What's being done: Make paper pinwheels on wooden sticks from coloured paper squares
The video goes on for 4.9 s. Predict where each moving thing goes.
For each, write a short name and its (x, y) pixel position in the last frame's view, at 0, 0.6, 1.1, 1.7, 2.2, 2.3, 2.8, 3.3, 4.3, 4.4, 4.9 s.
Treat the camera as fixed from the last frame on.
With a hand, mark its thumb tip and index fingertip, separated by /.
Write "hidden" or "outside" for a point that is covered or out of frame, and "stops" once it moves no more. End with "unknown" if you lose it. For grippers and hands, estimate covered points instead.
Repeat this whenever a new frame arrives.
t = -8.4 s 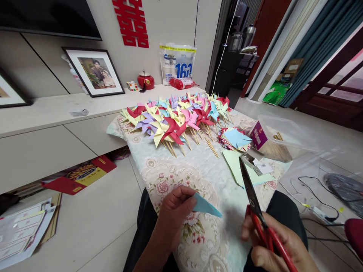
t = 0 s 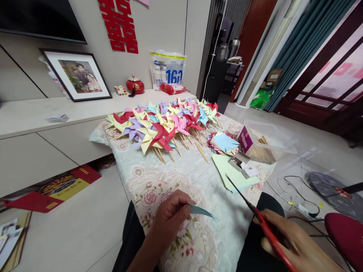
red-handled scissors: (259, 216) (235, 175) stops
light blue paper square: (201, 211) (194, 192) (198, 180) (200, 180) (199, 181) (200, 181) (201, 182) (197, 179) (197, 182) stops
left hand: (192, 206)/(193, 209) (191, 193)/(188, 186) (196, 182)/(193, 172) (194, 179)/(195, 172) (196, 180)/(196, 173) (197, 182)/(197, 173) (196, 181)/(196, 176) (193, 177)/(191, 184) (194, 177)/(190, 174) stops
right hand: (259, 239)/(258, 233) (237, 183)/(243, 181) (205, 180)/(208, 186) (203, 170)/(208, 181) (202, 172)/(206, 182) (202, 173)/(206, 183) (203, 174)/(203, 184) (205, 173)/(201, 180) (210, 173)/(203, 177) (208, 178)/(202, 177) (204, 184)/(201, 175)

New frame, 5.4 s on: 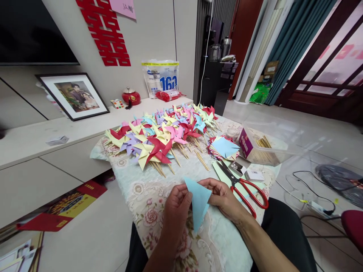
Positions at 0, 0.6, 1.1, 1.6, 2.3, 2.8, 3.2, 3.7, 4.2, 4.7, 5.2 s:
light blue paper square: (199, 199) (197, 198) (200, 200) (205, 196) (197, 195) (201, 200) (200, 205) (203, 186) (199, 186) (194, 187) (197, 189)
left hand: (193, 191)/(191, 188) (193, 191)/(189, 187) (195, 193)/(192, 188) (205, 209)/(192, 183) (199, 194)/(195, 187) (202, 199)/(201, 194) (199, 200)/(199, 200) (182, 179)/(192, 184) (195, 189)/(195, 184) (197, 186)/(191, 182) (197, 188)/(192, 185)
right hand: (201, 199)/(197, 186) (203, 199)/(198, 185) (203, 193)/(199, 185) (202, 194)/(199, 183) (205, 194)/(201, 184) (203, 191)/(202, 178) (205, 195)/(202, 181) (213, 189)/(212, 180) (209, 191)/(211, 182) (211, 191)/(213, 181) (209, 197)/(203, 196)

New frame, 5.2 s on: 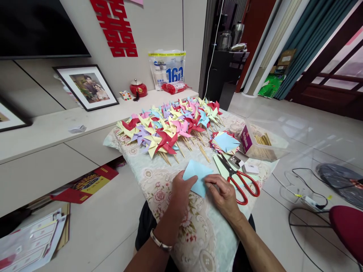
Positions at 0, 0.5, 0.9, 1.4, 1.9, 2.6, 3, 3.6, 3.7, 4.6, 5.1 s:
light blue paper square: (198, 177) (198, 176) (197, 176) (195, 176) (196, 177) (199, 180) (200, 181) (200, 180) (201, 180) (205, 190) (202, 184)
left hand: (199, 176)/(194, 174) (198, 177)/(194, 175) (198, 177)/(194, 175) (196, 175)/(193, 171) (197, 178)/(194, 174) (199, 185)/(198, 180) (199, 186)/(200, 180) (199, 185)/(199, 180) (198, 184)/(198, 180) (198, 194)/(204, 183) (198, 181)/(201, 177)
right hand: (208, 184)/(203, 183) (205, 189)/(197, 188) (205, 189)/(198, 187) (211, 185)/(201, 185) (205, 188)/(201, 190) (207, 186)/(205, 189) (206, 187)/(206, 190) (205, 186)/(205, 187) (208, 186)/(207, 179) (203, 194)/(208, 164) (204, 186)/(212, 162)

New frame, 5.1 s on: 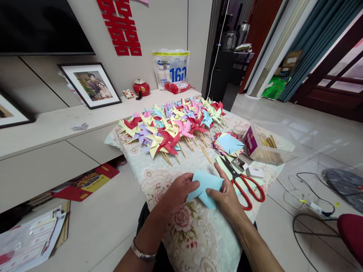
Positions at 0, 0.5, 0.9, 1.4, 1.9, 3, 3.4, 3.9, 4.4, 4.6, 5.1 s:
light blue paper square: (205, 187) (204, 181) (204, 182) (204, 182) (197, 179) (199, 181) stops
left hand: (201, 184)/(203, 180) (205, 186)/(203, 180) (207, 185)/(207, 180) (205, 185)/(204, 182) (199, 180)/(195, 185) (201, 186)/(198, 188) (201, 187)/(198, 190) stops
right hand: (206, 189)/(215, 164) (206, 183)/(217, 165) (207, 183)/(217, 166) (207, 184)/(215, 166) (215, 194)/(209, 190) (207, 192)/(204, 197) (207, 187)/(207, 194) (208, 187)/(207, 193) (208, 187)/(207, 192) (208, 188)/(206, 193) (208, 187)/(207, 190)

